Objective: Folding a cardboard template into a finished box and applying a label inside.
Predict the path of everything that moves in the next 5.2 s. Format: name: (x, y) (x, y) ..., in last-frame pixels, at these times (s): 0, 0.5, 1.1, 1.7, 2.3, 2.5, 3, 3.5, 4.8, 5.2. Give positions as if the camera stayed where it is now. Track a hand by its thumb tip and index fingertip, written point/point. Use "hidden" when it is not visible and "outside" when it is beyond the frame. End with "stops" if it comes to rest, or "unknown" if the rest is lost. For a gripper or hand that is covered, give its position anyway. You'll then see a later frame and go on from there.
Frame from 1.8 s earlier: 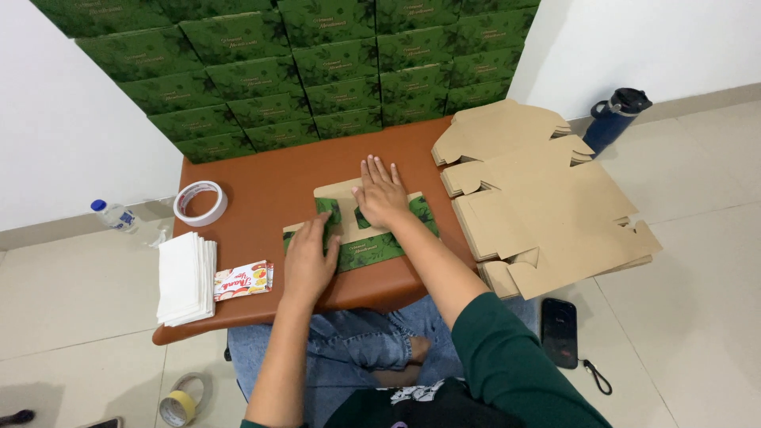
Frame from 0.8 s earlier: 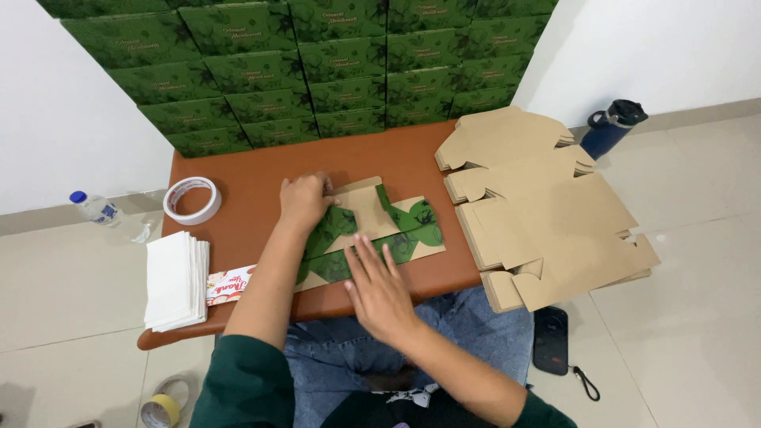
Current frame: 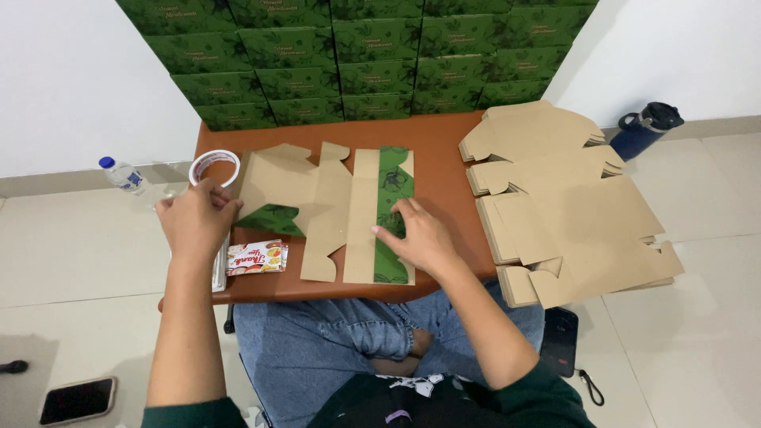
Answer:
left hand: (238, 208)/(227, 206) (228, 232)/(218, 229) (404, 232)/(423, 220) (403, 238)/(404, 192) (404, 230)/(419, 215) (390, 227)/(415, 212) (359, 307)/(355, 246) (356, 276)/(358, 260) (329, 308)/(296, 276) (369, 286)/(339, 250)
right hand: (377, 229)/(395, 214) (421, 212)/(420, 198) (459, 245)/(436, 226) (445, 222)/(444, 220) (430, 236)/(432, 220) (404, 249)/(402, 231) (397, 298)/(395, 246) (413, 266)/(401, 253) (360, 271)/(344, 249) (359, 272)/(353, 239)

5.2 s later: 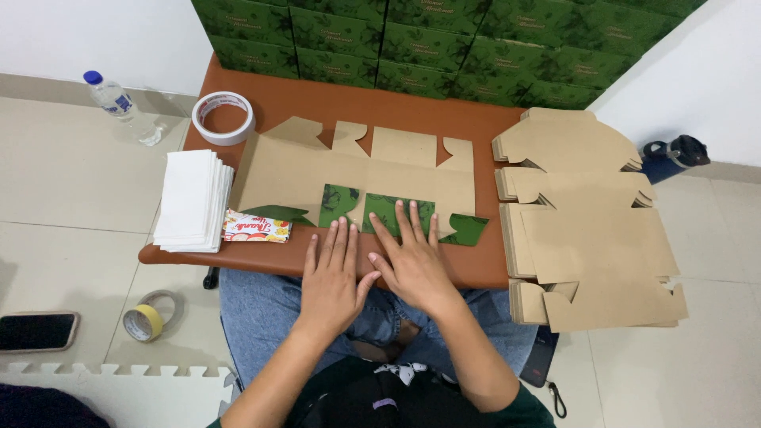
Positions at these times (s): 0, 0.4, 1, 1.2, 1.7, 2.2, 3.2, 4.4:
green and brown cardboard box: (360, 182) (364, 181) (369, 175) (379, 179) (376, 184) (371, 179) (363, 180) (355, 178)
left hand: (380, 272)/(354, 229) (376, 259)/(359, 225) (261, 170)/(264, 173) (282, 133)/(280, 130) (373, 245)/(336, 200) (415, 257)/(395, 206) (411, 258)/(396, 207) (411, 256)/(388, 212)
right hand: (372, 256)/(371, 219) (378, 258)/(378, 221) (472, 242)/(470, 233) (444, 262)/(447, 245) (394, 277)/(397, 255) (448, 257)/(470, 243) (429, 246)/(425, 224) (411, 224)/(400, 200)

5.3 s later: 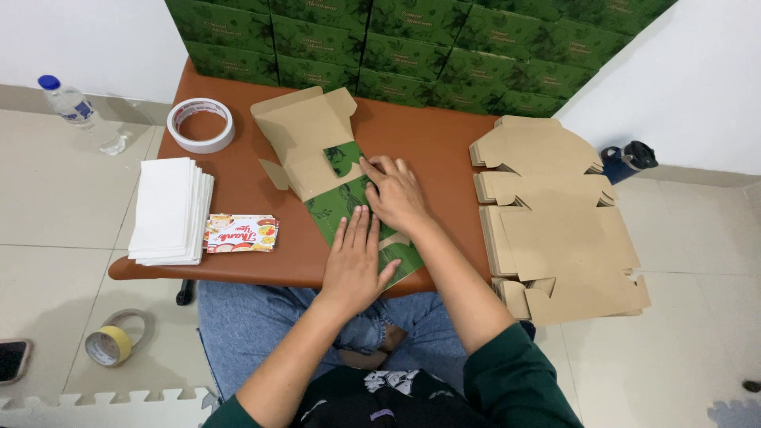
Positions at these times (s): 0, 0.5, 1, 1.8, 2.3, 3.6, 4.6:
green and brown cardboard box: (339, 188) (336, 186) (338, 182) (367, 170) (359, 168) (357, 169) (354, 182)
left hand: (401, 260)/(375, 219) (399, 258)/(375, 217) (387, 251)/(369, 212) (383, 213)/(385, 197) (368, 206)/(377, 207) (368, 216)/(377, 218) (373, 241)/(381, 244)
right hand: (370, 188)/(361, 165) (362, 173)/(358, 151) (410, 272)/(436, 227) (446, 255)/(442, 244) (412, 243)/(415, 242) (405, 236)/(404, 233) (464, 229)/(446, 209)

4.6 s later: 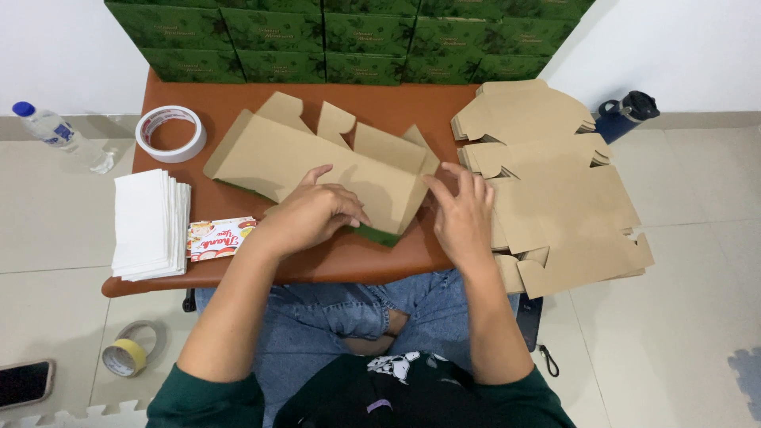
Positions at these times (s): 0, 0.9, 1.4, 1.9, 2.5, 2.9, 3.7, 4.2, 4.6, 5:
green and brown cardboard box: (327, 166) (365, 170) (368, 172) (354, 171) (351, 168) stops
left hand: (354, 224)/(362, 226) (385, 270)/(379, 230) (372, 262)/(366, 261) (356, 247)/(351, 250) (361, 242)/(357, 242) (358, 233)/(358, 223) (364, 225)/(360, 229) (368, 226)/(367, 226) stops
right hand: (448, 201)/(426, 182) (413, 224)/(393, 215) (402, 225)/(397, 229) (380, 220)/(380, 218) (391, 215)/(372, 216) (444, 191)/(417, 159) (392, 199)/(383, 202) (396, 202)/(385, 211) (395, 203)/(386, 212) (385, 212)/(377, 220)

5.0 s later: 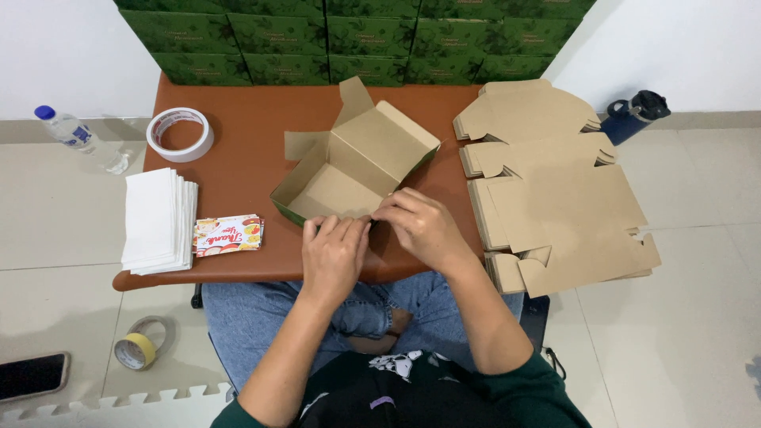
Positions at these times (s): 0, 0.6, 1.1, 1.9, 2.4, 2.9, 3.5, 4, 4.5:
green and brown cardboard box: (353, 163) (357, 168) (355, 169) (371, 162) (371, 162) (375, 176) stops
left hand: (370, 222)/(368, 219) (339, 240)/(353, 222) (342, 229)/(354, 222) (344, 196)/(342, 199) (368, 210)/(361, 213) (328, 209)/(336, 184) (324, 247)/(316, 217) (211, 269)/(204, 246) (210, 268)/(211, 248)
right hand: (386, 210)/(378, 218) (407, 200)/(392, 203) (412, 220)/(413, 209) (395, 224)/(386, 220) (394, 228)/(384, 221) (365, 263)/(356, 223) (359, 251)/(356, 226) (237, 251)/(229, 238) (224, 241)/(218, 235)

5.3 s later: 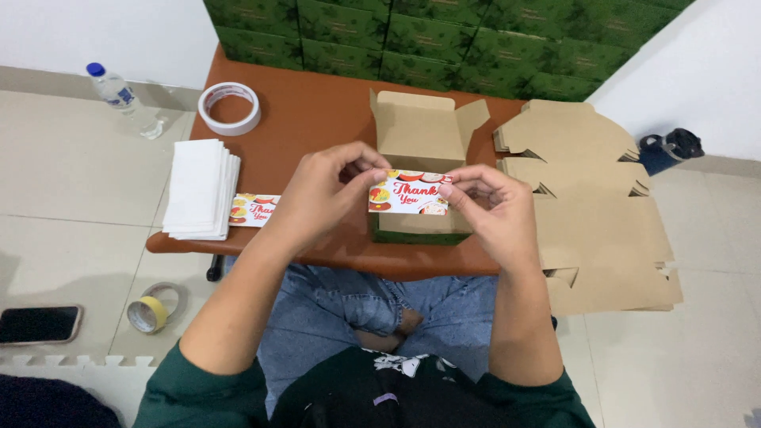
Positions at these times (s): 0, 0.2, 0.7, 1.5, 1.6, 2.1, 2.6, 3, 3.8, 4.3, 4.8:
green and brown cardboard box: (419, 166) (419, 166) (419, 166) (419, 166) (419, 166) (421, 163) (433, 193) (433, 191) (426, 189) stops
Thank You label: (409, 193) (431, 189) (416, 201) (414, 200) (414, 200) (414, 200) (414, 200) hidden hidden hidden hidden
left hand: (379, 180)/(382, 174) (402, 179)/(406, 171) (388, 186)/(397, 187) (339, 80)/(336, 75) (343, 84)/(342, 90) (378, 81)/(371, 85) (384, 188)/(382, 137) (386, 220)/(391, 181) (400, 218)/(406, 197) (397, 218)/(402, 198) (395, 216)/(399, 197)
right hand: (442, 190)/(443, 180) (463, 192)/(470, 160) (437, 187)/(428, 184) (527, 93)/(514, 99) (521, 89)/(505, 97) (477, 89)/(473, 89) (477, 184)/(495, 150) (468, 218)/(478, 183) (467, 219)/(466, 202) (467, 223)/(463, 207) (462, 222)/(460, 205)

